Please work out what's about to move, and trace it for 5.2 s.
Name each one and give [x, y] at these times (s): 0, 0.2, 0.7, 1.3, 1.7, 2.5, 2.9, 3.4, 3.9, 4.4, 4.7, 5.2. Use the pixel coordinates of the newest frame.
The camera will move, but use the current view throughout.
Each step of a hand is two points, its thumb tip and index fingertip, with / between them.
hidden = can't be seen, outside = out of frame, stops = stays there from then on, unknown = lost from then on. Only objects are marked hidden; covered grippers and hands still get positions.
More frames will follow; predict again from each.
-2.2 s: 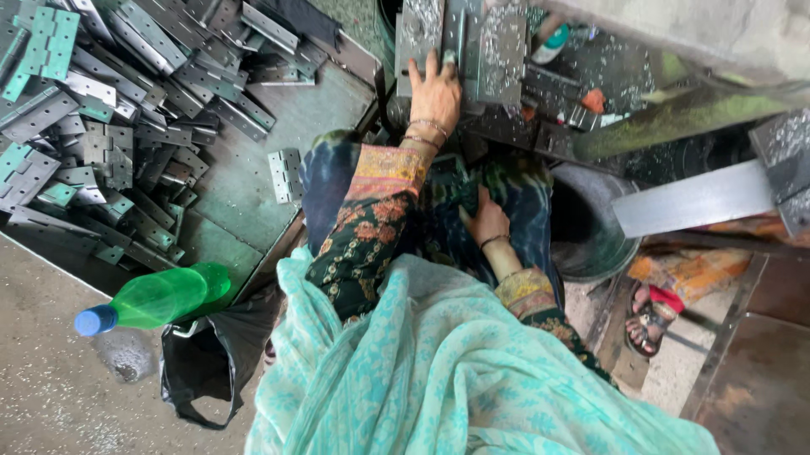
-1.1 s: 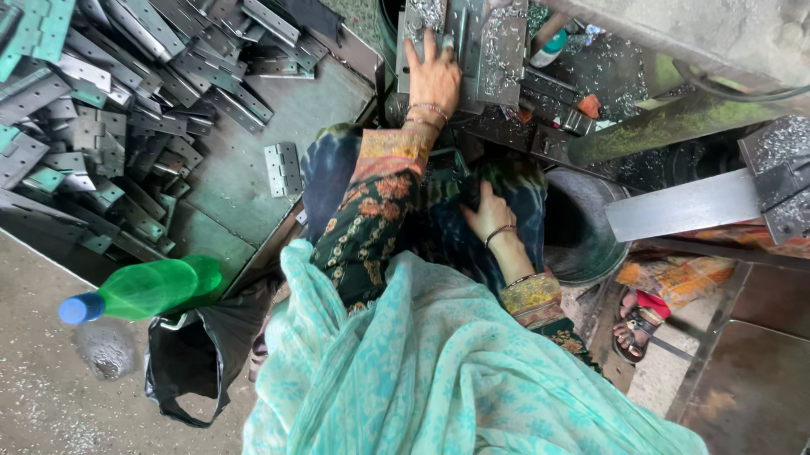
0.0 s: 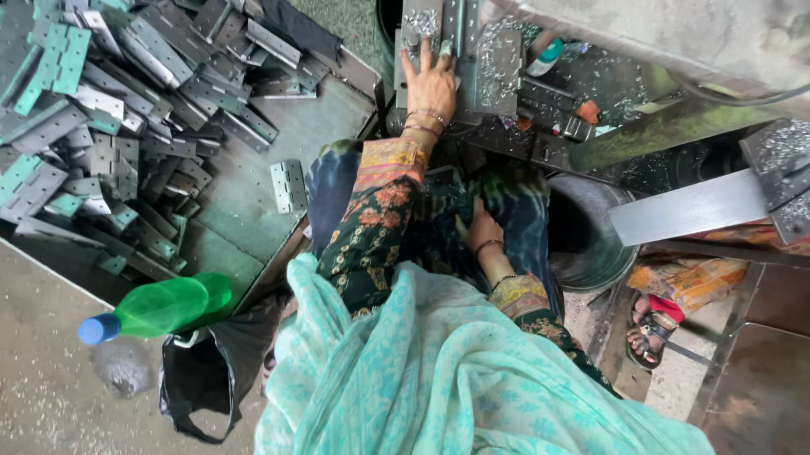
bent metal lever with black grip: [464, 209] [457, 208] [483, 186] [499, 195] [502, 195] [481, 204] [478, 204] [477, 206] [473, 218] stops
steel butt hinge: [289, 186] [289, 186] [297, 168] [304, 177] [306, 181] [481, 103] [471, 92] [467, 78] [470, 74] [469, 53] [472, 53] [476, 57]
left hand: [451, 83]/[450, 67] [437, 82]/[431, 53] [308, 175]/[286, 155] [312, 188]/[277, 175] [309, 191]/[282, 172] [469, 143]/[472, 123] [477, 133]/[472, 111] [470, 114]/[466, 109] [471, 119]/[470, 101] [459, 96]/[461, 85] stops
right hand: [455, 220]/[474, 198] [451, 223]/[470, 200] [477, 210]/[494, 188] [493, 215]/[509, 195] [494, 217]/[511, 198] [474, 224]/[494, 196] [473, 224]/[494, 194] [471, 226]/[494, 202] [467, 229]/[487, 209] stops

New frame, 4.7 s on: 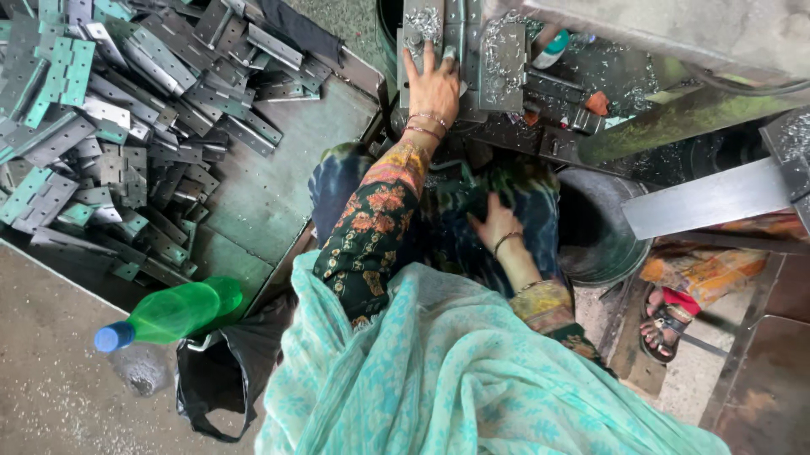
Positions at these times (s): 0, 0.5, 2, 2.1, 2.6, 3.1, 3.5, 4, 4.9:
bent metal lever with black grip: [476, 201] [476, 201] [484, 192] [483, 192] [480, 185] [480, 185] [491, 176] [476, 195] [487, 190]
steel butt hinge: [461, 33] [466, 36] [461, 94] [462, 90] [495, 89] [466, 92] [469, 71] [465, 60] [469, 42]
left hand: [451, 78]/[453, 62] [454, 75]/[451, 63] [455, 127]/[454, 108] [454, 124]/[454, 106] [465, 96]/[465, 85] [470, 114]/[454, 94] [466, 103]/[458, 94] [461, 99]/[456, 91] [462, 74]/[457, 65]
right hand: [468, 213]/[489, 191] [466, 217]/[486, 197] [475, 209]/[498, 191] [475, 208]/[497, 189] [505, 123]/[515, 107] [486, 136]/[482, 108] [487, 180]/[496, 152] [470, 211]/[489, 180] [484, 214]/[502, 180]

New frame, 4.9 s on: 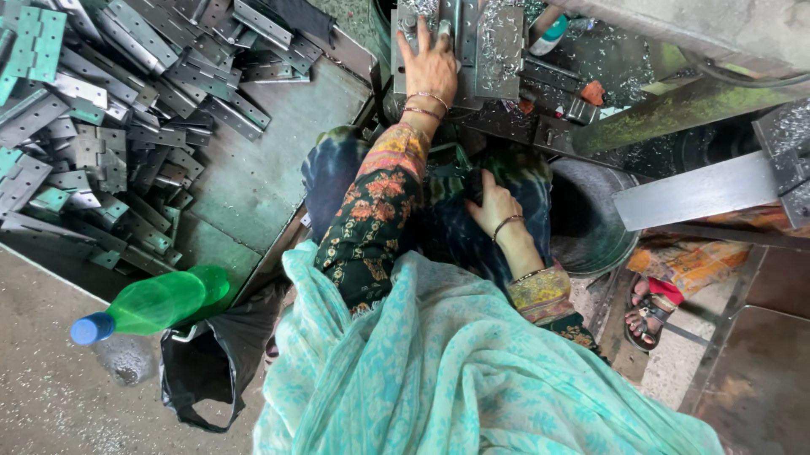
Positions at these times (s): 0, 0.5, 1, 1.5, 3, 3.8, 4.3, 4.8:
steel butt hinge: [458, 33] [458, 26] [466, 22] [444, 19] [444, 19] [444, 19] [444, 19] hidden
steel butt hinge: [240, 115] [240, 115] [240, 115] [240, 115] [262, 113] [446, 64] [446, 64] [448, 51]
left hand: [451, 65]/[446, 55] [454, 76]/[447, 65] [458, 66]/[451, 54] [353, 75]/[345, 60] [264, 114]/[230, 85] [446, 112]/[451, 86] [446, 108]/[446, 90] [447, 100]/[447, 82]

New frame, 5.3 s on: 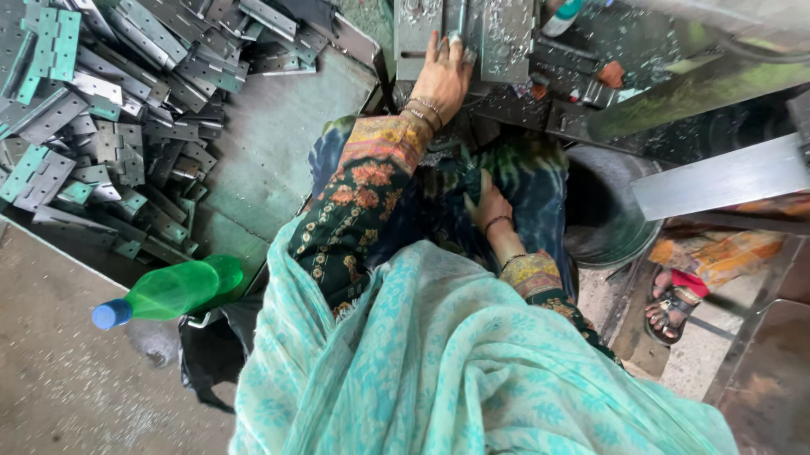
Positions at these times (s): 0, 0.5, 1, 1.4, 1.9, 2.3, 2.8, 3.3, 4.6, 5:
bent metal lever with black grip: [471, 182] [481, 178] [481, 175] [475, 187] [478, 174] [472, 180] [480, 168] [483, 166] [490, 157] [478, 173]
steel butt hinge: [461, 23] [465, 13] [464, 11] [464, 8] [463, 5] outside [460, 52] [466, 56] [469, 32] [467, 25]
left hand: [465, 74]/[463, 62] [462, 57]/[454, 58] [455, 61]/[453, 53] [458, 45]/[455, 36] [460, 48]/[454, 24] [452, 42]/[458, 12] [453, 91]/[446, 89] [456, 72]/[456, 61] [464, 68]/[458, 65] [456, 70]/[454, 61]
right hand: [466, 197]/[485, 168] [472, 195]/[493, 163] [475, 194]/[496, 163] [465, 195]/[485, 170] [471, 192]/[491, 168] [466, 193]/[487, 170] [474, 185]/[496, 162] [474, 174]/[493, 159] [485, 166]/[497, 134] [471, 193]/[491, 161]

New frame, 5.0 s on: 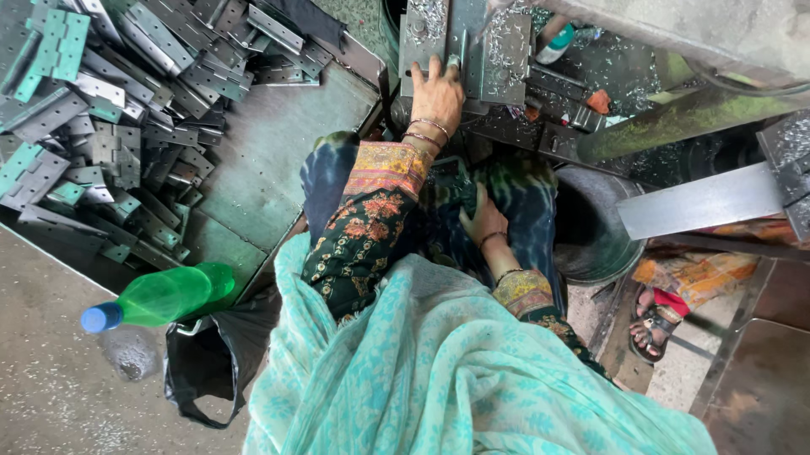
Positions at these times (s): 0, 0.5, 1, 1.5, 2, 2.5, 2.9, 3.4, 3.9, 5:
bent metal lever with black grip: [467, 196] [470, 202] [476, 195] [474, 201] [469, 202] [475, 205] [477, 206] [482, 195] [485, 194] [475, 194]
steel butt hinge: [463, 58] [465, 52] [466, 48] [465, 41] [461, 33] stops
steel butt hinge: [289, 75] [289, 75] [289, 75] [289, 75] [289, 75] [289, 75] [289, 75] [289, 75] [290, 108] [341, 83]
left hand: [451, 99]/[449, 91] [456, 91]/[455, 81] [454, 92]/[453, 87] [458, 81]/[456, 71] [455, 85]/[449, 78] [462, 73]/[457, 65] [449, 68]/[448, 43] [304, 109]/[292, 98] [305, 122]/[297, 107] [329, 79]/[323, 49]
right hand: [460, 215]/[480, 185] [461, 217]/[482, 186] [471, 214]/[491, 183] [466, 214]/[485, 185] [461, 213]/[479, 188] [466, 216]/[486, 191] [468, 221]/[491, 190] [476, 213]/[493, 182] [476, 211]/[494, 180] [469, 215]/[487, 182]

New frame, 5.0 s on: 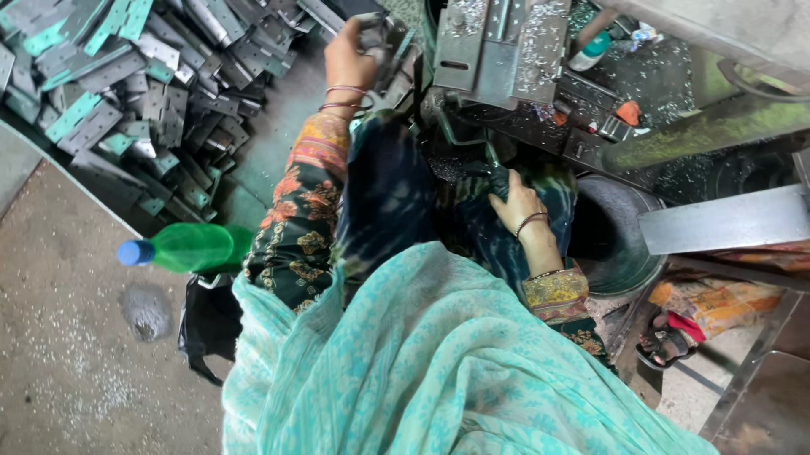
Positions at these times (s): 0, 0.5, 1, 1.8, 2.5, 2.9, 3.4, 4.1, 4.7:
bent metal lever with black grip: [499, 179] [501, 178] [498, 180] [493, 188] [485, 196] [498, 182] [492, 191] [496, 181] [498, 180]
steel butt hinge: [386, 51] [496, 67] [501, 44] [507, 25] [499, 33] [504, 31] [509, 15] [495, 69] [516, 86]
left hand: [373, 52]/[371, 21] [482, 89]/[482, 70] [486, 89]/[485, 81] [489, 74]/[493, 57] [488, 57]/[489, 48] [495, 60]/[495, 40] [496, 52]/[497, 32] [479, 107]/[480, 97] [507, 83]/[500, 75]
right hand: [491, 199]/[512, 170] [494, 196]/[517, 168] [492, 199]/[517, 173] [485, 199]/[511, 176] [475, 201]/[499, 182] [491, 202]/[514, 182] [482, 200]/[506, 179] [487, 196]/[511, 178] [522, 138]/[546, 116]

